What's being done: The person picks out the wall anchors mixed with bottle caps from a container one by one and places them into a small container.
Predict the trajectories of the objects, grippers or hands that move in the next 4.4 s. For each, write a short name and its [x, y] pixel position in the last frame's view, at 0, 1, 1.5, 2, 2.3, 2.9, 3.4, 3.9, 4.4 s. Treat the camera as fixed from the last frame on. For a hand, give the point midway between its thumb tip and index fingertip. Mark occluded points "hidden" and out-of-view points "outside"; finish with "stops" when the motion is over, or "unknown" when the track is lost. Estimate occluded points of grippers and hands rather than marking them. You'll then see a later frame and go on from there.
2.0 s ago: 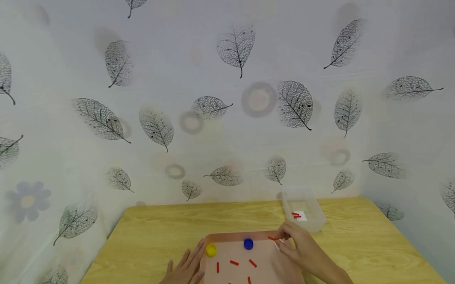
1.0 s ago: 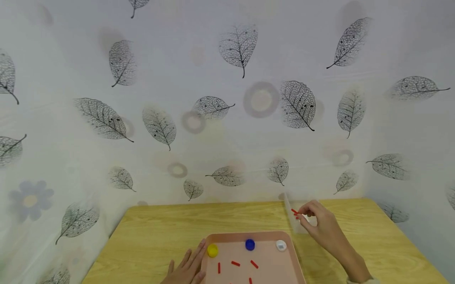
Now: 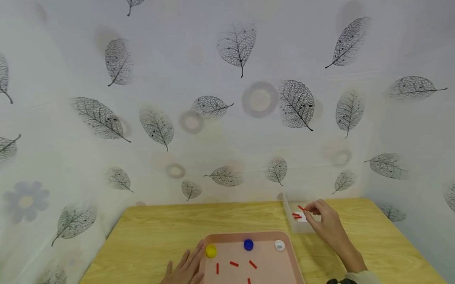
left hand: [207, 257] [206, 259] [207, 271] [206, 257] stops
right hand: [306, 212] [305, 215] [304, 214] [304, 212] [302, 213] [289, 226] [271, 239] [258, 253] [255, 264]

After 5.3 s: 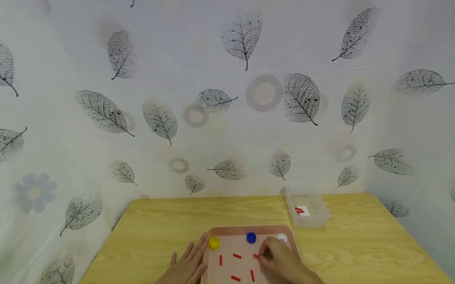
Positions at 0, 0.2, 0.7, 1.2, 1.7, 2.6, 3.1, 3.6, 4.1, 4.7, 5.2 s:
red wall anchor: [257, 256] [259, 252] [263, 244] [275, 230] [288, 218] [303, 203] [308, 203] [307, 205] [306, 205] [314, 211] [314, 211]
right hand: [260, 257] [263, 254] [266, 249] [278, 234] [292, 222] [306, 207] stops

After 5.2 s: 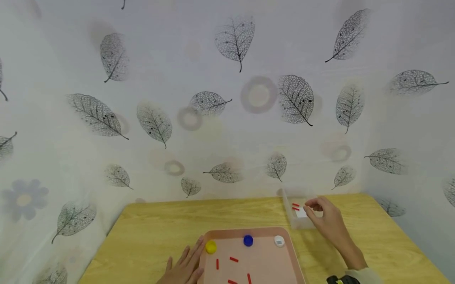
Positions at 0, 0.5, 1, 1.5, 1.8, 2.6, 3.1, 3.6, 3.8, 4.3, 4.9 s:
red wall anchor: [249, 278] [249, 278] [249, 278] [249, 278] [249, 278] [247, 277] [249, 281] [251, 272] [252, 268] [256, 251] [272, 226]
right hand: [306, 207] [298, 209] [279, 221] [259, 238] [251, 255] [247, 281] [250, 282] unknown

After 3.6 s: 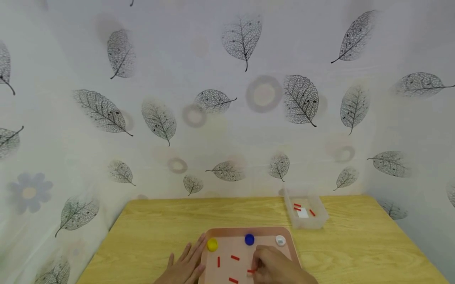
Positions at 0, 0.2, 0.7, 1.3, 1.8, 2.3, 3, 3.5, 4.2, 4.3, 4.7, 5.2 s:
red wall anchor: [252, 270] [253, 266] [258, 250] [274, 226] [286, 214] [298, 207] [307, 205] [310, 206] [309, 207] [309, 207] [303, 212] [303, 212]

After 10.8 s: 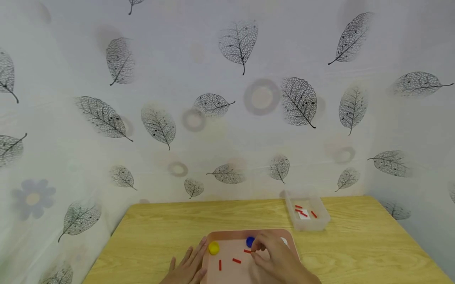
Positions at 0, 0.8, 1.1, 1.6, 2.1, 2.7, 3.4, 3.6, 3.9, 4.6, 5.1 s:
red wall anchor: [247, 252] [267, 229] [274, 223] [287, 214] [299, 209] [303, 209] [303, 210] [306, 215] [306, 215] hidden hidden
right hand: [251, 255] [272, 233] [278, 228] [292, 219] [303, 213] [308, 214] [309, 215] [308, 214] [308, 214] [304, 211] [296, 214]

